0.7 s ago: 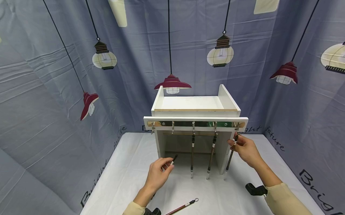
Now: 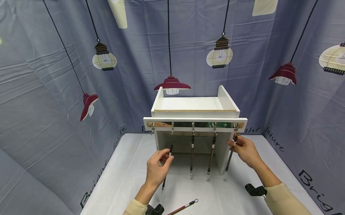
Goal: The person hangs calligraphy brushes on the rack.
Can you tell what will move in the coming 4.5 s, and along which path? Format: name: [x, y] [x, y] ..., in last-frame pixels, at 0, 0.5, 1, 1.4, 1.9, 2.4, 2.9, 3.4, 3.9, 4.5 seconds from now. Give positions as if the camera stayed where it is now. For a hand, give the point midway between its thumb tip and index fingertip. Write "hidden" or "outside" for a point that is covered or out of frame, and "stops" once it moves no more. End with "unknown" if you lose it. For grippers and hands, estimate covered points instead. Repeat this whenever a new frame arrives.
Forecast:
dark brown calligraphy brush: [167, 168] [168, 162] [169, 162] [170, 161] [172, 159] [174, 158] [174, 154] stops
left hand: [177, 154] [176, 148] [176, 147] [178, 146] [178, 145] [180, 145] [179, 146] [181, 161] [190, 178] [195, 194]

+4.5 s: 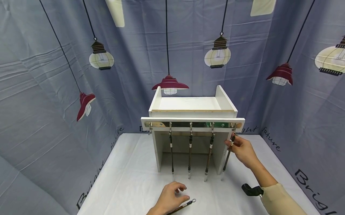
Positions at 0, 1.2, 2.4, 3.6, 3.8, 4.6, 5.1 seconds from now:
reddish-brown calligraphy brush: [175, 211] [174, 210] [172, 191] [173, 180] [174, 179] [166, 164] [155, 160]
left hand: [192, 194] [192, 205] [193, 181] [191, 163] [190, 160] [174, 147] [158, 141]

